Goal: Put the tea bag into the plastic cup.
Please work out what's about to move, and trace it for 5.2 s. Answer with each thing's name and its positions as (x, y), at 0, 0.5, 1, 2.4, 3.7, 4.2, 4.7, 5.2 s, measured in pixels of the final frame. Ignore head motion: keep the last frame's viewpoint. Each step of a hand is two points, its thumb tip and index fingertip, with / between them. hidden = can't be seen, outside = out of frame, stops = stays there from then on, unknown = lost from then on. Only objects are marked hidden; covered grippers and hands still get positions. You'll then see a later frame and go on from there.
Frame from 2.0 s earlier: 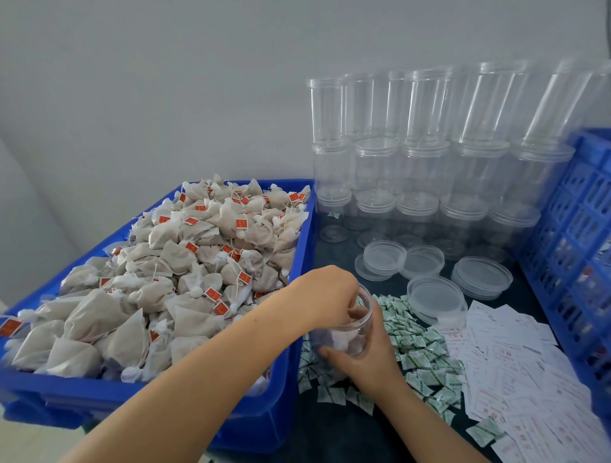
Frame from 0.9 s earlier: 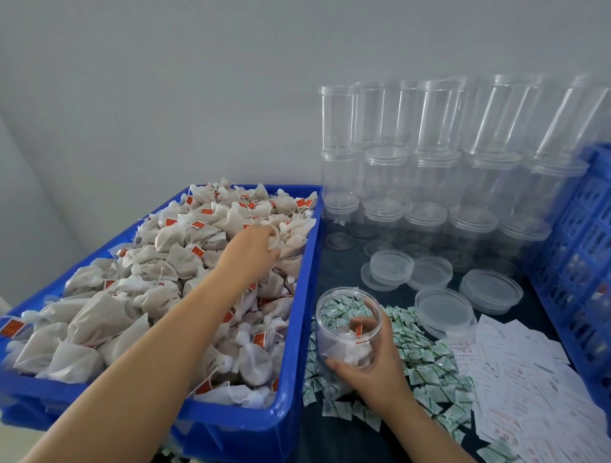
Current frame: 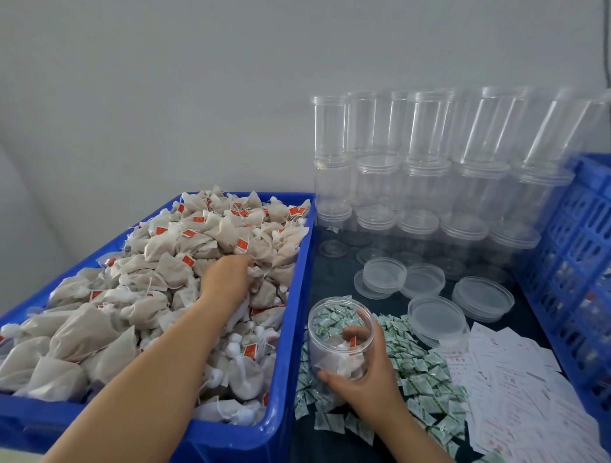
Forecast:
white tea bag with red tag: hidden (256, 252) (337, 284) (326, 338) (328, 335) (326, 335) (324, 338) hidden
white tea bag with red tag: hidden hidden hidden hidden hidden (296, 258) (349, 316) (353, 329)
left hand: (248, 271)/(251, 268) (276, 252)/(255, 260) (339, 282)/(341, 271) (338, 317)/(338, 315) (238, 249)/(242, 234) (301, 239)/(294, 239) (353, 296)/(357, 293) (352, 312)/(355, 302)

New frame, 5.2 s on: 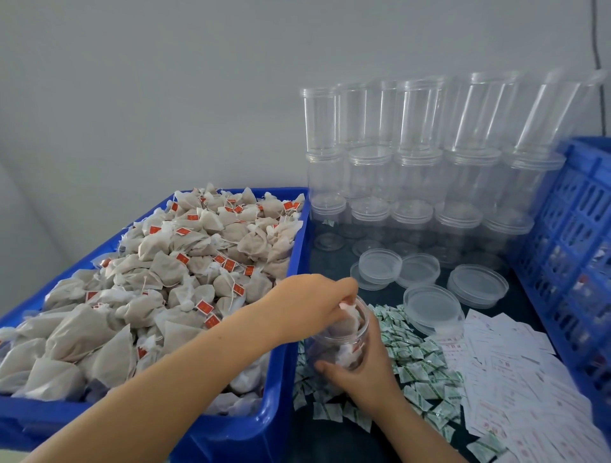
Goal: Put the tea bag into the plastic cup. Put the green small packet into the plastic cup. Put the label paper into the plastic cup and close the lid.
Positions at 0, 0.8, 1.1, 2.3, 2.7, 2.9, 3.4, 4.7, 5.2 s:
clear plastic cup: (337, 346) (336, 343) (348, 337) (423, 364) (421, 368) (422, 370) (452, 371) (591, 420) (589, 420)
white tea bag with red tag: (347, 320) (351, 341) (362, 335) (438, 352) (438, 358) (440, 358) (471, 359) outside outside
small green packet: hidden hidden hidden (377, 279) (431, 332) (430, 334) (445, 344) (583, 391) (579, 390)
left hand: (346, 303)/(349, 293) (347, 321)/(347, 327) (348, 263)/(351, 269) (374, 288)/(378, 278) (424, 320)/(439, 324) (420, 312)/(433, 321) (439, 279)/(447, 280) (477, 348)/(480, 357) (489, 349)/(491, 348)
right hand: (311, 365)/(343, 299) (314, 370)/(340, 298) (328, 370)/(354, 296) (399, 397)/(427, 319) (397, 404)/(425, 320) (395, 404)/(425, 320) (426, 410)/(461, 321) (558, 462)/outside (553, 462)/(606, 376)

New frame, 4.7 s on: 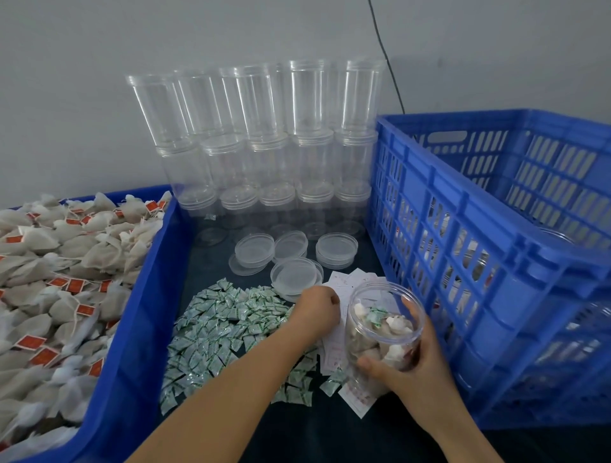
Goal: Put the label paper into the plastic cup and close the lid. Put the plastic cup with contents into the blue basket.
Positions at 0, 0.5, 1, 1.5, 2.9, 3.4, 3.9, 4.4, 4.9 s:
clear plastic cup: (381, 336) (382, 336) (382, 336) (376, 334) (365, 330) (362, 188) (457, 86) (445, 174) hidden
white label paper with red print: hidden (344, 290) (343, 285) (368, 273) hidden (355, 184) (455, 77) (442, 176) hidden
left hand: (331, 303)/(335, 310) (341, 301)/(341, 301) (335, 287)/(334, 291) (358, 264)/(358, 261) (385, 369)/(362, 289) (379, 285)/(358, 219) (388, 203)/(381, 182) (377, 206)/(376, 196) (365, 207)/(366, 197)
right hand: (359, 376)/(395, 297) (359, 377)/(394, 300) (360, 376)/(395, 298) (344, 366)/(387, 294) (349, 334)/(352, 256) (312, 157)/(342, 131) (438, 51)/(471, 22) (426, 173)/(451, 165) (430, 193)/(442, 193)

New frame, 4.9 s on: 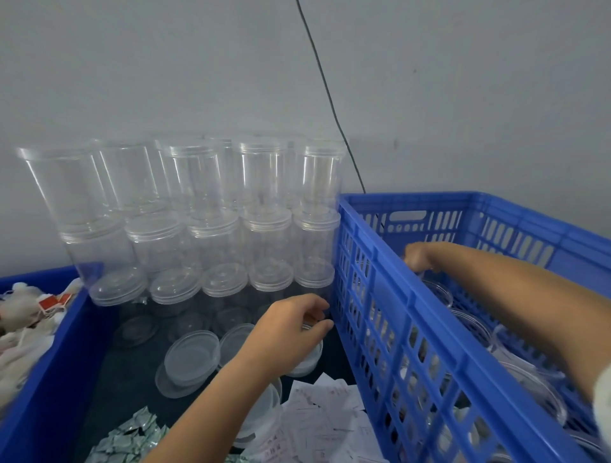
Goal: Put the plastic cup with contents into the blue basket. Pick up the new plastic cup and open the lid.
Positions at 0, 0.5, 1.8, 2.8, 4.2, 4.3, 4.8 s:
clear plastic cup: (321, 176) (321, 176) (185, 383) outside (124, 390) (129, 390) (135, 393)
clear plastic lid: (324, 147) (324, 147) (227, 387) (174, 452) (240, 348) (240, 349) (214, 368)
left hand: (332, 315)/(332, 299) (308, 321)/(307, 307) outside/(148, 398) outside/(147, 408) (137, 415)/(60, 349) (143, 417)/(67, 351) (148, 427)/(76, 352)
right hand: (397, 276)/(410, 277) (333, 124)/(352, 121) (184, 337)/(207, 415) (133, 405)/(133, 404) (228, 350)/(259, 317) (231, 356)/(257, 323) (200, 337)/(226, 308)

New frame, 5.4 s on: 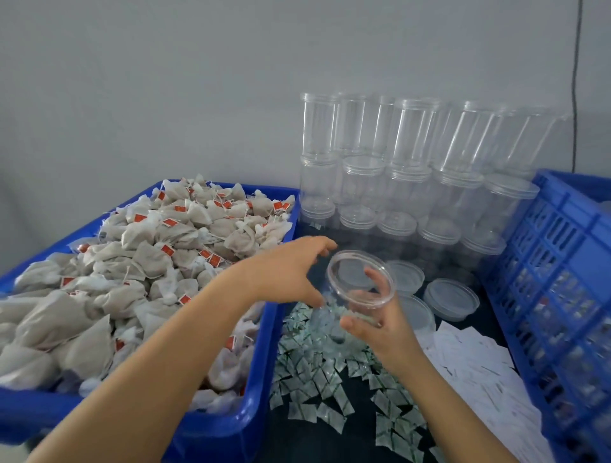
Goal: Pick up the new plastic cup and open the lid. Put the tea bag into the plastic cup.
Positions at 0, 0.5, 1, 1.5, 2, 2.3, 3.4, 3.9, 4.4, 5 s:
clear plastic cup: (351, 301) (313, 345) (313, 345) (314, 344) (313, 348) (313, 348) (313, 351) (314, 345) stops
white tea bag with red tag: hidden hidden hidden (274, 221) (319, 311) (317, 327) (316, 363) stops
left hand: (326, 299)/(337, 245) (271, 265)/(280, 255) (272, 253)/(274, 242) (291, 227)/(273, 206) (329, 315)/(335, 300) (335, 331)/(339, 317) (340, 323)/(337, 332) (274, 260)/(276, 254) (277, 266)/(275, 243) (285, 230)/(267, 207)
right hand: (335, 323)/(357, 272) (288, 377)/(321, 308) (288, 378)/(322, 310) (290, 378)/(322, 312) (289, 366)/(319, 309) (291, 360)/(318, 307) (290, 372)/(316, 314) (289, 379)/(323, 311) stops

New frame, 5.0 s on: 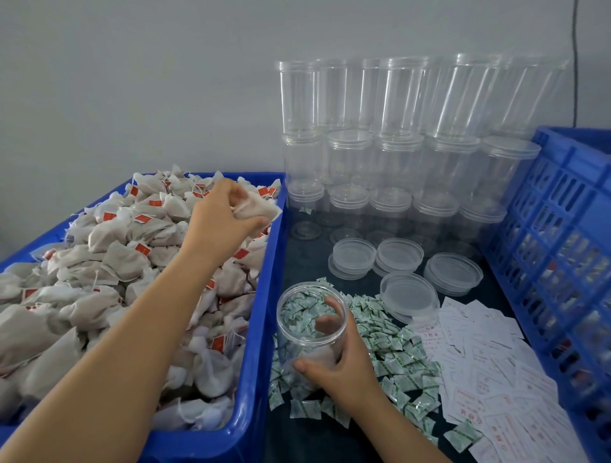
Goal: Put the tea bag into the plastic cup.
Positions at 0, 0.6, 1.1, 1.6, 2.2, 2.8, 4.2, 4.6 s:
white tea bag with red tag: (254, 207) (315, 291) (322, 304) (323, 334) (322, 332) (322, 333) (322, 334) hidden
white tea bag with red tag: hidden hidden hidden hidden hidden hidden (311, 277) (316, 321)
left hand: (269, 214)/(247, 191) (330, 286)/(329, 275) (329, 298)/(326, 289) (323, 319)/(322, 320) (340, 300)/(341, 304) (260, 244)/(255, 214) (325, 280)/(330, 265) (324, 319)/(336, 310)
right hand: (286, 378)/(317, 302) (288, 373)/(315, 305) (288, 364)/(309, 310) (289, 364)/(317, 295) (288, 366)/(316, 299) (286, 370)/(317, 298) (286, 367)/(319, 294) (294, 361)/(313, 297)

